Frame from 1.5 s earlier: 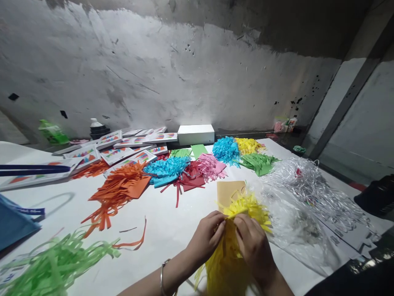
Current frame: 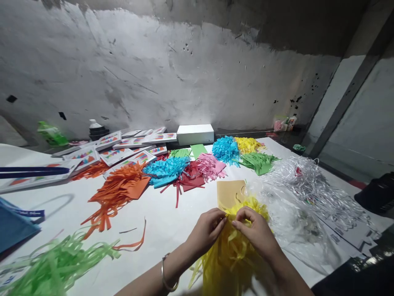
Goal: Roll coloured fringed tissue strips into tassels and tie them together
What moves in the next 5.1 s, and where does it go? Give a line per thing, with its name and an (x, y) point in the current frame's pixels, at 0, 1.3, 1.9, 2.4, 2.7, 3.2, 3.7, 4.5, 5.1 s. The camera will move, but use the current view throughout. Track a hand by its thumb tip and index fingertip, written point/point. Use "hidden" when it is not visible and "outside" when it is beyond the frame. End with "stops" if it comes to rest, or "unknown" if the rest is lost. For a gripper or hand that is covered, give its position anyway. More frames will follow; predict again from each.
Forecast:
folded stack of yellow fringed tissue: (231, 243) (232, 243) (228, 227) (210, 155) (236, 159) stops
yellow fringed tissue strip: hidden hidden hidden hidden hidden (245, 241) outside (221, 270) (202, 288)
left hand: (226, 219)/(229, 224) (227, 222)/(230, 222) (209, 210)/(212, 211) (213, 132)/(211, 134) (259, 178)/(254, 161) (238, 273)/(229, 266) (215, 278)/(218, 295) (174, 288)/(181, 265) outside
right hand: (234, 220)/(238, 224) (236, 215)/(234, 221) (270, 204)/(263, 207) unknown

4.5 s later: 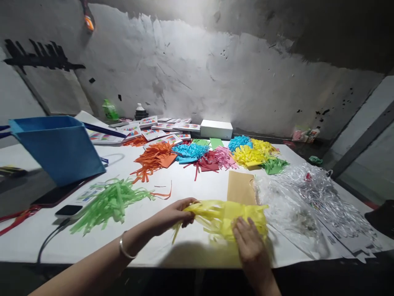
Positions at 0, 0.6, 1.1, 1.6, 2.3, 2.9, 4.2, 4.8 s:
yellow fringed tissue strip: (227, 219) (208, 234) (208, 236) (212, 239) (210, 234) (208, 230) (208, 229) (210, 239)
left hand: (196, 216)/(199, 208) (182, 233)/(183, 234) (197, 247)/(201, 254) (197, 248)/(201, 259) (198, 227)/(199, 233) (202, 227)/(203, 220) (202, 232)/(204, 239) (200, 236)/(199, 240)
right hand: (243, 237)/(232, 225) (226, 257)/(214, 243) (217, 261)/(215, 245) (238, 260)/(230, 247) (223, 233)/(223, 243) (216, 234)/(209, 236) (211, 237)/(206, 236) (220, 233)/(218, 236)

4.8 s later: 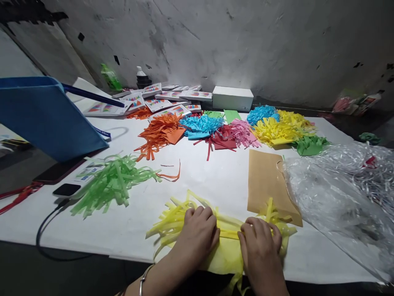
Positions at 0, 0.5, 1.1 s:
left hand: (215, 227)/(214, 231) (222, 231)/(219, 237) (223, 234)/(220, 237)
right hand: (242, 229)/(238, 231) (229, 237)/(226, 244) (243, 237)/(235, 241)

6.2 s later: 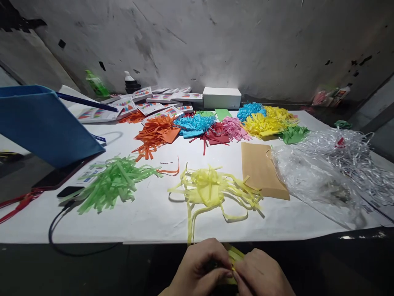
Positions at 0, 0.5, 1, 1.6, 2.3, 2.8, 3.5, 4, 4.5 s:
yellow fringed tissue strip: (232, 265) (230, 273) (174, 256) (119, 161) stops
yellow fringed tissue strip: (211, 189) (211, 189) (211, 189) (220, 204) (222, 210) (224, 215) (220, 215) (219, 218) (218, 222)
left hand: (230, 272)/(231, 274) (225, 265)/(230, 268) (163, 226)/(172, 232) (212, 208)/(209, 202) (205, 206)/(202, 214) (215, 224)/(219, 228) (206, 222)/(213, 228) (175, 215)/(189, 201) (196, 225)/(203, 229)

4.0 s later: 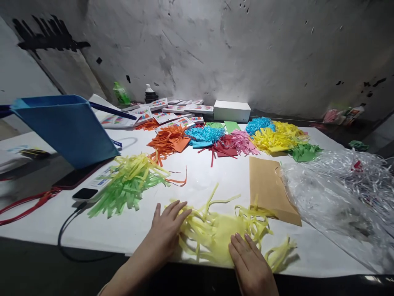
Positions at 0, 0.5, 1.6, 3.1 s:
yellow fringed tissue strip: (224, 237) (223, 241) (221, 242) (222, 265)
left hand: (180, 228)/(195, 215) (201, 243)/(208, 249) (215, 241)/(218, 250) (214, 258)/(214, 266)
right hand: (242, 258)/(229, 245) (242, 255)/(234, 249) (231, 253)/(222, 246) (236, 267)/(230, 266)

